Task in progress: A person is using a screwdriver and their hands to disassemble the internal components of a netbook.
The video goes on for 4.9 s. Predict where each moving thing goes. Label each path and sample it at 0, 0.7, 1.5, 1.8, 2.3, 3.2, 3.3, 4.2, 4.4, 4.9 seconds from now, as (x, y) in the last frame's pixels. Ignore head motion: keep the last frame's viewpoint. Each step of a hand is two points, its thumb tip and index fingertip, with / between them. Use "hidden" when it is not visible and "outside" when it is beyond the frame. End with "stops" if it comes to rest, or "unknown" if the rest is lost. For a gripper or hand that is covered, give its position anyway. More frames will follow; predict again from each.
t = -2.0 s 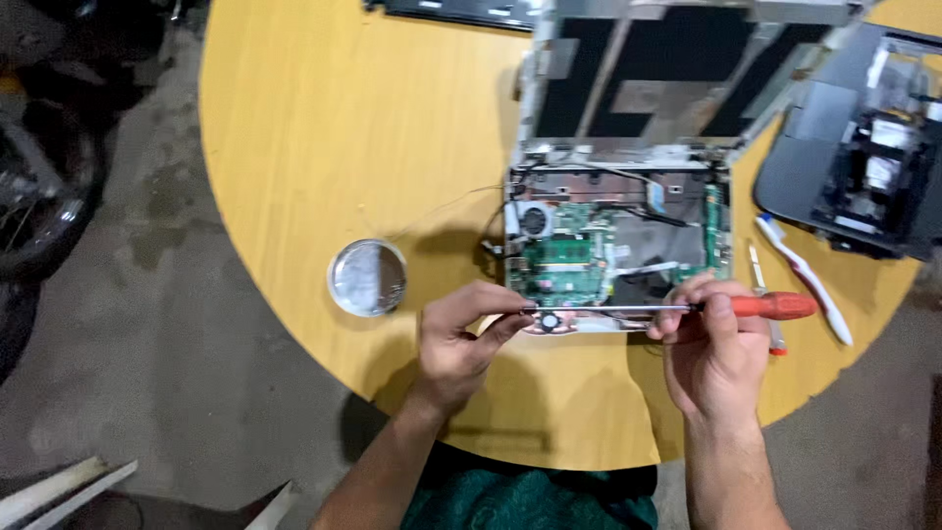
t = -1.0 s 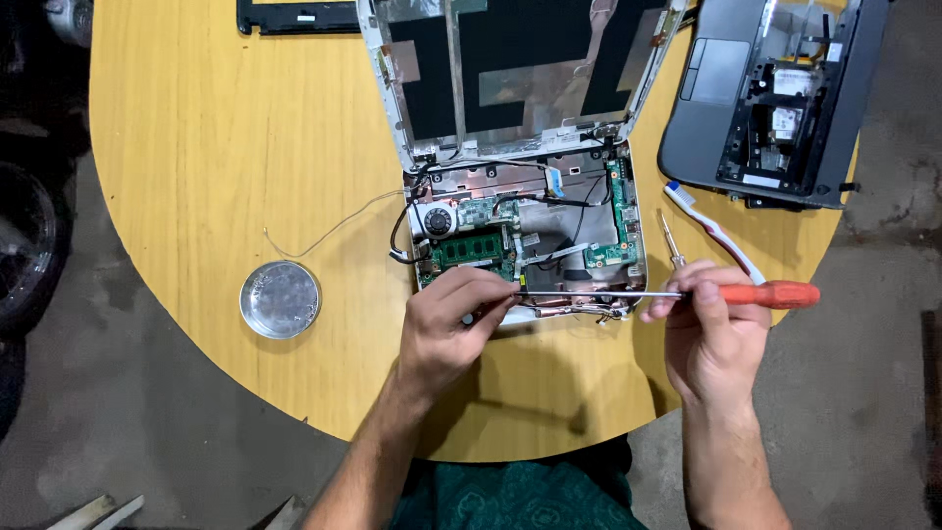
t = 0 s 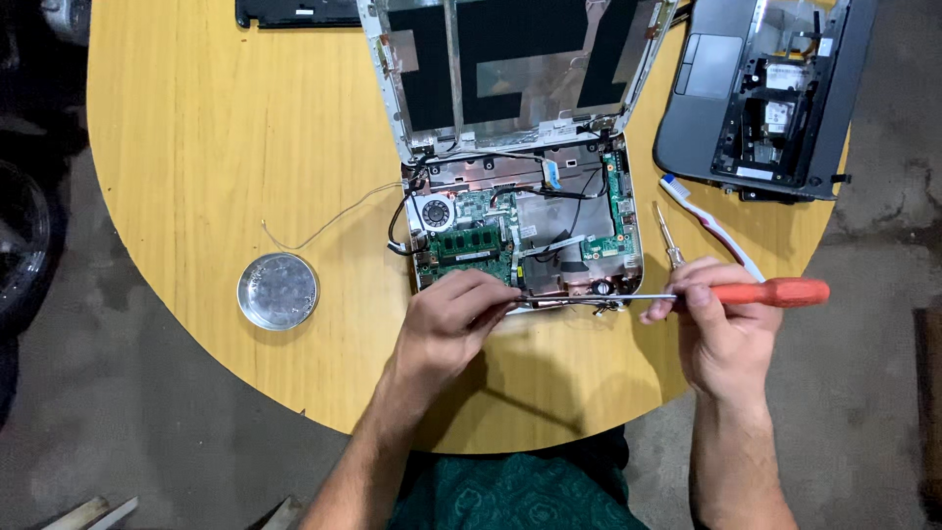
long screwdriver with red-orange handle: (692, 296) (719, 306) (797, 342) (884, 295) (777, 143) (748, 147) (775, 146) (803, 163) (803, 163) (807, 174)
left hand: (513, 303)/(516, 294) (540, 312)/(548, 308) (611, 328)/(613, 321) (619, 293)/(610, 224) (604, 251)/(603, 217) (600, 246)/(605, 223) (602, 241)/(607, 219) (607, 205)/(612, 198) (609, 202)/(611, 187) (600, 201)/(601, 188)
right hand: (693, 288)/(686, 290) (622, 298)/(602, 302) (682, 325)/(651, 326) (769, 266)/(722, 273) (699, 139)/(668, 162) (676, 143)/(657, 170) (696, 143)/(663, 167) (724, 166)/(673, 183) (723, 168)/(672, 185) (730, 172)/(678, 188)

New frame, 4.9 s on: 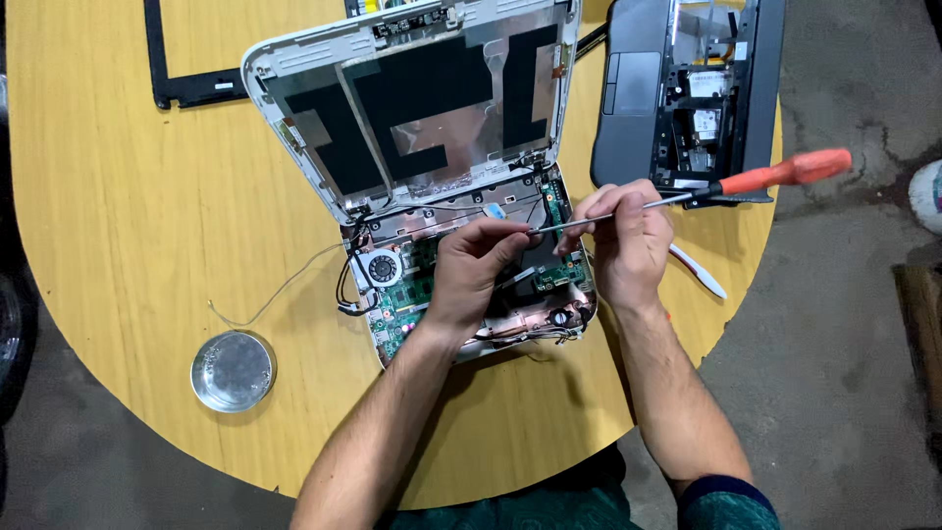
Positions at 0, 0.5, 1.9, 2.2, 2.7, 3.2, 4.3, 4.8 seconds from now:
long screwdriver with red-orange handle: (717, 188) (714, 193) (662, 134) (649, 137) (616, 129) (589, 127) (580, 138) (584, 129)
left hand: (529, 234)/(530, 221) (519, 234)/(522, 222) (533, 262)/(523, 224) (529, 263)/(528, 235) (524, 242)/(530, 221) (595, 147)/(592, 143) (582, 160)/(589, 163) (503, 232)/(513, 210)
right hand: (644, 194)/(601, 214) (642, 195)/(598, 212) (594, 145)/(572, 171) (584, 144)/(567, 172) (559, 141)/(556, 170) (550, 154)/(559, 157) (609, 86)/(653, 75) (625, 67)/(658, 53)

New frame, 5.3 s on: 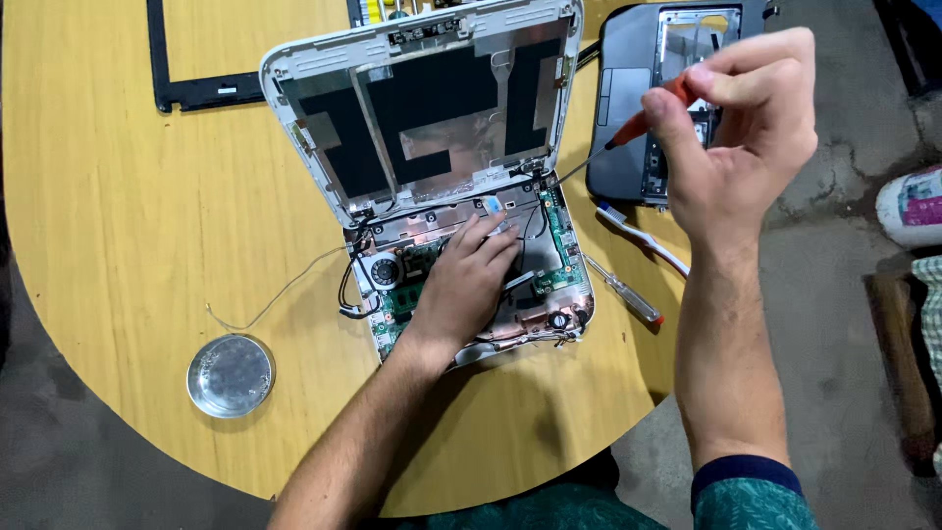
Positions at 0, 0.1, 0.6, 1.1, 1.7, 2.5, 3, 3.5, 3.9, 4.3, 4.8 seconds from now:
long screwdriver with red-orange handle: (612, 143) (610, 140) (599, 140) (597, 143) (594, 147) (677, 278) (633, 264) stops
left hand: (496, 264)/(522, 242) (498, 264)/(522, 242) (499, 267)/(521, 242) (492, 270)/(519, 241) (507, 271)/(522, 246) (527, 345)/(521, 329) (512, 331)/(510, 323) (507, 328)/(510, 313) (510, 337)/(511, 324) (499, 330)/(510, 315) (513, 364)/(515, 343)
right hand: (654, 81)/(699, 93) (683, 75)/(692, 87) (670, 99)/(674, 85) (644, 102)/(668, 90) (633, 97)/(655, 102) (721, 305)/(766, 324) (651, 294)/(673, 299) (554, 357)/(548, 336) (547, 330)/(547, 320) (556, 345)/(555, 324) (564, 345)/(557, 331)

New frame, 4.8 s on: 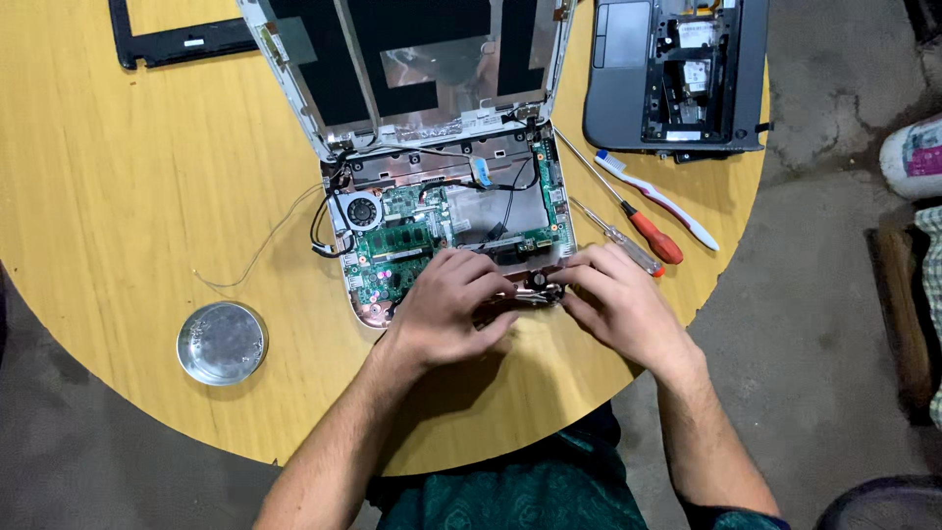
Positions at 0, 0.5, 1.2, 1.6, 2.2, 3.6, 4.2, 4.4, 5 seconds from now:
thin wire cable with small connector: (530, 294) (536, 285) (531, 326) (531, 319) (525, 292) (520, 275) (520, 278) (519, 277) (513, 275)
left hand: (509, 317)/(510, 296) (514, 291)/(514, 282) (552, 296)/(553, 284) (526, 249)/(540, 228) (515, 243)/(531, 211) (504, 265)/(505, 258) (462, 299)/(453, 296) (461, 296)/(452, 290) (483, 290)/(483, 290)
right hand: (561, 296)/(554, 282) (571, 271)/(558, 275) (571, 322)/(564, 326) (570, 319)/(561, 318) (561, 299)/(550, 285) (550, 249)/(538, 246) (553, 246)/(546, 244) (556, 244)/(549, 242) (534, 232)/(536, 233)

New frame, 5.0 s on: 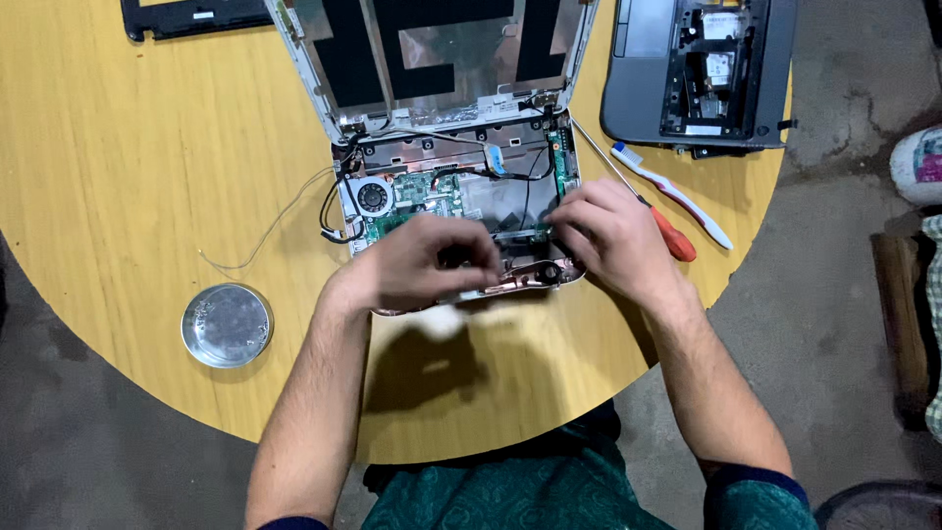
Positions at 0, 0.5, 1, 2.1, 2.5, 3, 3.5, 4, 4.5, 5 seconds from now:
thin wire cable with small connector: (527, 265) (542, 247) (546, 279) (543, 302) (549, 270) (553, 244) (549, 251) (540, 249) (531, 242) (531, 244)
left hand: (499, 279)/(498, 279) (534, 263)/(531, 254) (536, 238)/(544, 222) (554, 284)/(564, 271) (560, 241)/(553, 239) (555, 225)/(550, 220) (537, 255)/(537, 245) (526, 232)/(529, 222) stops
right hand: (550, 222)/(552, 223) (576, 260)/(569, 260) (574, 283)/(564, 283) (571, 295)/(563, 297) (561, 273)/(551, 275) (568, 250)/(561, 248) (563, 263)/(560, 258) (567, 258)/(557, 256) (544, 241)/(541, 238) (543, 245)/(542, 242)

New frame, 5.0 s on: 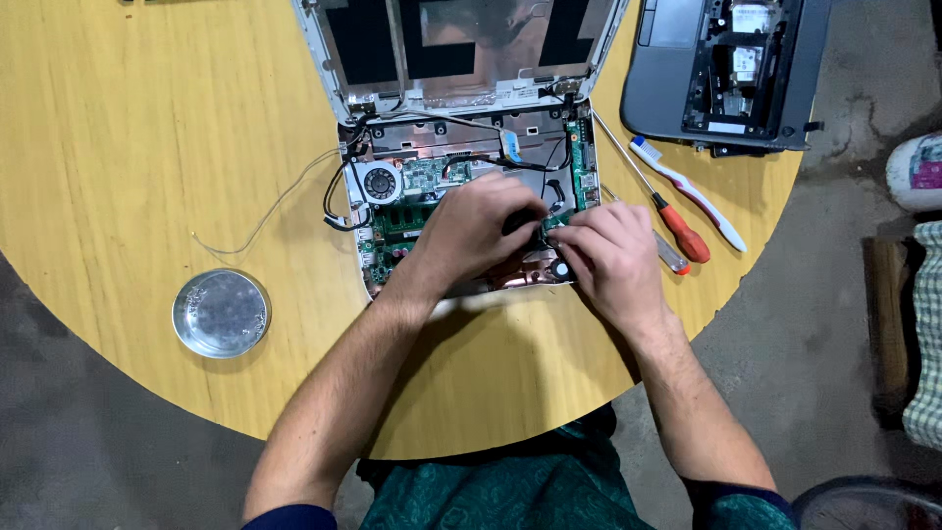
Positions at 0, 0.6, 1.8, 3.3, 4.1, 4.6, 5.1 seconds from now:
left hand: (536, 226)/(540, 217) (536, 234)/(539, 219) (533, 223)/(541, 205) (538, 247)/(534, 236) (528, 259)/(525, 255) (523, 246)/(527, 245) (523, 240)/(530, 241)

